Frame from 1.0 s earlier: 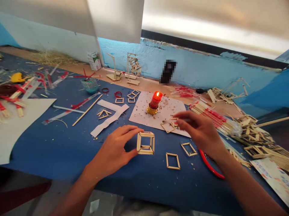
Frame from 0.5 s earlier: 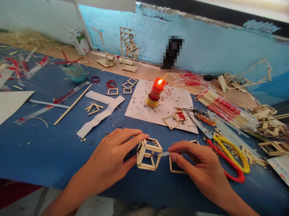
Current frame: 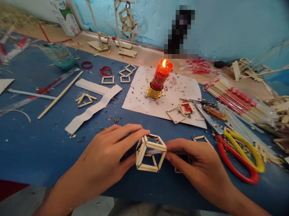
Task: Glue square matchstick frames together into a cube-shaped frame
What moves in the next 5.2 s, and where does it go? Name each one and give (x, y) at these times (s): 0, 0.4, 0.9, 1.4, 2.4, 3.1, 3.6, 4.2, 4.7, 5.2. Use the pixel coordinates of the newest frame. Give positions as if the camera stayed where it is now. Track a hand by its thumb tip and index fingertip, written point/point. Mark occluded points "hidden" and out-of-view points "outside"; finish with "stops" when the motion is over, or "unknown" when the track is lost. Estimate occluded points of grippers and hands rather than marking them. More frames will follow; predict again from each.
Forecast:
matchstick cube frame: (151, 153) (152, 152) (151, 152) (151, 151) (155, 152) (132, 59) hidden hidden (169, 143) (152, 145)
translucent glue stick: (156, 152) (155, 152) (155, 151) (153, 150) (157, 152) (190, 59) (267, 69) hidden (219, 140) (237, 138)
left hand: (136, 146)/(150, 133) (139, 146)/(150, 132) (136, 146)/(149, 132) (136, 147)/(149, 133) (136, 145)/(151, 132) (119, 64)/(122, 48) unknown
right hand: (166, 153)/(160, 154) (167, 153)/(157, 154) (170, 154)/(160, 153) (167, 150)/(158, 152) (170, 153)/(164, 159) (185, 56)/(176, 59) (250, 76)/(235, 86) unknown

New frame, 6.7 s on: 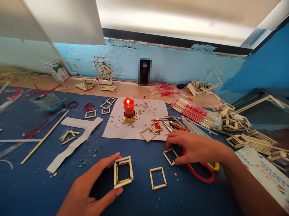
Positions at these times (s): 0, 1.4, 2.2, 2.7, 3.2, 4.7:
matchstick cube frame: (123, 172) (139, 171) (138, 179) (140, 183) (140, 184) (139, 176)
square matchstick frame: (171, 156) (143, 167) (144, 185) (148, 187) (148, 189) (139, 169)
left hand: (117, 182)/(116, 157) (134, 179)/(135, 157) (132, 201)/(134, 172) (134, 195)/(138, 192) (134, 201)/(138, 196) (132, 174)/(133, 168)
right hand: (174, 160)/(167, 151) (140, 179)/(135, 160) (148, 191)/(140, 177) (149, 188)/(149, 177) (148, 188)/(149, 183) (138, 167)/(141, 162)

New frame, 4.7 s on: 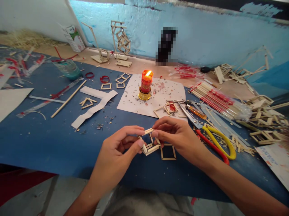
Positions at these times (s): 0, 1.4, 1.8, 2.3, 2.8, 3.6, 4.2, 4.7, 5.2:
matchstick cube frame: (150, 143) (145, 138) stops
square matchstick frame: (149, 139) (179, 132) stops
small square matchstick frame: (126, 76) (126, 76) (126, 76) (124, 78) (109, 63) (148, 138) (150, 135) (124, 126) (124, 126)
left hand: (144, 140)/(146, 135) (104, 79)/(106, 77) (122, 81)/(119, 78) (121, 78)/(120, 75) (113, 75)/(111, 68) (137, 144)/(146, 133) (98, 85)/(104, 80) (105, 87)/(103, 85) (92, 90)/(96, 88)
right hand: (152, 135)/(154, 132) (166, 119)/(161, 118) (169, 119)/(164, 117) (169, 120)/(164, 121) (169, 123)/(162, 122) (154, 145)/(149, 138) (150, 136)/(146, 128) (158, 136)/(148, 126) (159, 135)/(152, 130)

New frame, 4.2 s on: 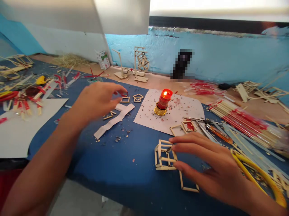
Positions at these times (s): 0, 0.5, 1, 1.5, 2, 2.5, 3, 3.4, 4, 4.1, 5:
small square matchstick frame: (168, 154) (141, 139) stops
short wooden stick: (112, 112) (112, 112) (112, 112) (126, 118) (154, 131) (169, 148) (165, 145) stops
short wooden stick: (105, 113) (105, 113) (105, 113) (120, 124) (154, 147) (165, 161) (161, 154) stops
left hand: (123, 99)/(127, 95) (125, 99)/(123, 97) (116, 103)/(118, 100) (112, 114)/(112, 115) (154, 134)/(153, 136) (176, 153)/(177, 139) (163, 168)/(165, 144) (161, 164)/(165, 146) (157, 157)/(163, 147) stops
right hand: (174, 159)/(170, 149) (182, 159)/(172, 147) (183, 158)/(175, 151) (185, 160)/(178, 156) (184, 150)/(178, 137) (178, 147)/(175, 147) (173, 147)/(171, 151) (171, 146)/(170, 150) (169, 146)/(172, 149) (170, 144)/(171, 148) (170, 144)/(169, 148)

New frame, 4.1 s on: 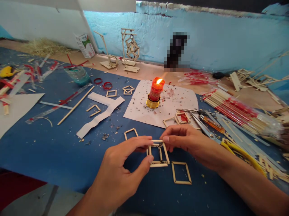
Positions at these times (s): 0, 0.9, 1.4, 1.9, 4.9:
left hand: (148, 154)/(154, 143) (149, 154)/(155, 143) (150, 166)/(150, 130) (144, 161)/(147, 138) (94, 85)/(77, 106)

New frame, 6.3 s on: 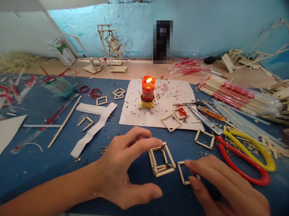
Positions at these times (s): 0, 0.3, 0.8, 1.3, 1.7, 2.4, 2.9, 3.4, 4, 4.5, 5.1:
matchstick cube frame: (162, 160) (162, 160) (162, 159) (162, 164) (162, 162) (162, 164) stops
short wooden stick: (158, 148) (158, 145) (160, 143) (162, 146) (163, 141) (159, 148) (159, 149) (158, 149) (171, 154) (199, 141) hidden
short wooden stick: (154, 160) (154, 160) (154, 160) (154, 160) (154, 160) (156, 164) (155, 165) (154, 165) (128, 153) (106, 143) (102, 140)
left hand: (162, 185)/(163, 144) (159, 147)/(159, 145) (160, 148)/(160, 148) (162, 149)/(161, 150) (151, 141)/(154, 134) (154, 173)/(157, 152) (156, 176)/(156, 152) (155, 176)/(154, 151) (156, 186)/(144, 152) (90, 145)/(95, 136) (161, 177)/(160, 143)
right hand: (193, 173)/(187, 167) (168, 146)/(169, 157) (166, 147)/(170, 160) (165, 145)/(165, 150) (169, 141)/(169, 148) (163, 146)/(163, 151) (165, 150)/(165, 155) (165, 153)/(164, 157) (174, 160)/(177, 164) (204, 153)/(199, 143) (201, 121)/(197, 122)

